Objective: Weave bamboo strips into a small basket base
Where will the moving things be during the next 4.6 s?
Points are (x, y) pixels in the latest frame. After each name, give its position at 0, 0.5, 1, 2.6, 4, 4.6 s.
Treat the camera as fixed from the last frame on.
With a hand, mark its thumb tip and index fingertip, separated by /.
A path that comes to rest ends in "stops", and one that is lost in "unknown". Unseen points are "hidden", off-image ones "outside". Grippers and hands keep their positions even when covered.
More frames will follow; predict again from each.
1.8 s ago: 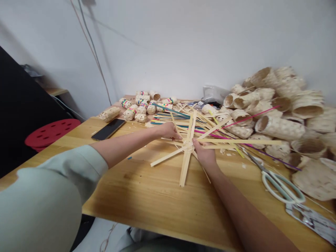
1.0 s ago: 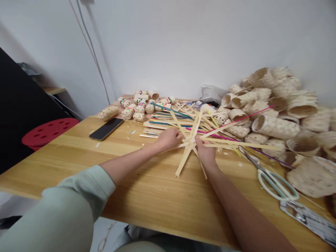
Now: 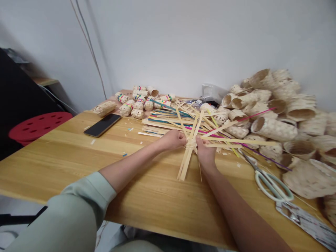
right hand: (197, 135)/(195, 143) (197, 135)/(195, 143) (194, 135)/(194, 142) (191, 136)/(192, 144) (198, 133)/(194, 138) (192, 136)/(187, 144)

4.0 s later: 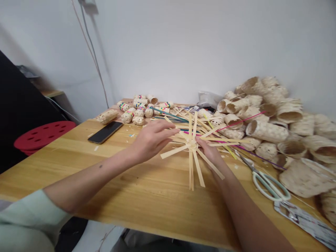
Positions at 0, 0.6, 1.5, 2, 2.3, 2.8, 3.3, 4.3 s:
star-shaped woven bamboo basket base: (192, 145) (188, 148) (187, 151) (187, 153) (186, 156) (187, 156) (188, 155) (187, 151)
left hand: (171, 139)/(179, 134) (170, 143)/(174, 139) (181, 153)/(183, 152) (177, 152)/(182, 148) (180, 154)/(183, 155) (175, 154)/(187, 155) (180, 156)/(186, 154) (184, 152)/(184, 153)
right hand: (195, 137)/(192, 142) (189, 139)/(186, 147) (187, 142)/(191, 150) (187, 143)/(187, 151) (184, 145)/(187, 152) (186, 144)/(187, 152) (186, 143)/(189, 152) (188, 140)/(186, 149)

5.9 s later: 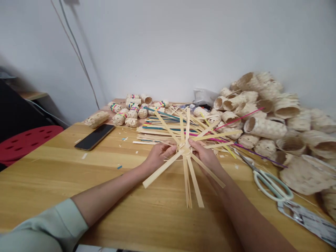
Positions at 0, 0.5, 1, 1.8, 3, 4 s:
star-shaped woven bamboo basket base: (186, 150) (183, 152) (182, 151) (186, 153) (192, 153) (190, 152)
left hand: (179, 147)/(179, 153) (181, 151)/(185, 148) (179, 143)/(184, 146) (183, 145)/(185, 146) (187, 153)/(188, 155) (182, 148)/(189, 140)
right hand: (189, 139)/(189, 145) (186, 141)/(188, 148) (183, 142)/(189, 150) (188, 143)/(188, 148) (193, 140)/(191, 144) (192, 140)/(189, 141)

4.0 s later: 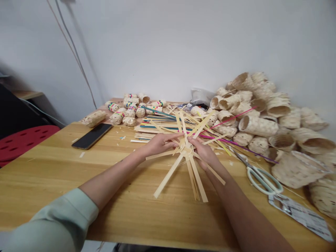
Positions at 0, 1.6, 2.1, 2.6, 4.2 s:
left hand: (179, 146)/(185, 138) (181, 149)/(185, 152) (183, 154)/(190, 157) (186, 155)/(188, 155) (188, 148)/(190, 152)
right hand: (188, 137)/(186, 139) (194, 130)/(190, 142) unknown

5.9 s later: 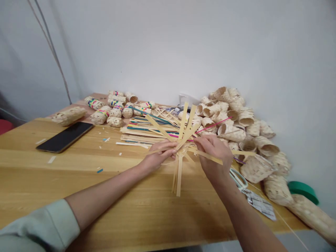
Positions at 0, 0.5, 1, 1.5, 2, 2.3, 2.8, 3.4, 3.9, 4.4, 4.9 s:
star-shaped woven bamboo basket base: (181, 150) (179, 151) (177, 150) (174, 145) (173, 144) (174, 144) (174, 145) (177, 149) (176, 148) (176, 151) (174, 149)
left hand: (177, 149)/(181, 148) (176, 149)/(179, 145) (176, 148)/(176, 143) (172, 144)/(173, 139) (171, 143)/(170, 137) (171, 143)/(170, 138) (174, 145)/(175, 140) (176, 151)/(182, 145) (174, 150)/(180, 145) (176, 153)/(182, 148) (171, 146)/(174, 141)
right hand: (199, 143)/(194, 141) (190, 150)/(189, 148) (186, 151)/(186, 152) (183, 153)/(185, 154) (176, 151)/(180, 154) (175, 152)/(178, 154) (176, 151)/(179, 157) (175, 155)/(183, 159) (175, 152)/(180, 161) (175, 155)/(182, 163) (173, 156)/(173, 159)

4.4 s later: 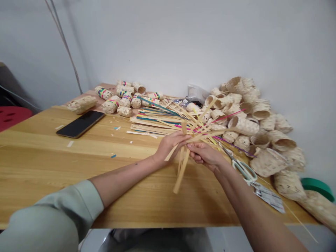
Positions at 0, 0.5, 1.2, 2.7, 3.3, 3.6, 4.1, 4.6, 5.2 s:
star-shaped woven bamboo basket base: (186, 141) (184, 139) (183, 137) (182, 132) (181, 131) (182, 130) (181, 131) (183, 136) (184, 139)
left hand: (187, 143)/(193, 138) (182, 136)/(184, 132) (183, 134)/(182, 129) (181, 131)/(185, 132) (181, 132)/(186, 130) (182, 132)/(186, 128) (175, 130)/(178, 129) (181, 135)/(183, 137) (185, 138)/(186, 138)
right hand: (186, 145)/(192, 153) (183, 145)/(183, 149) (183, 142)/(186, 141) (183, 136)/(186, 139) (185, 134)/(183, 136) (184, 133)/(184, 135) (184, 138)/(181, 136) (185, 136)/(191, 129) (185, 140)/(188, 142)

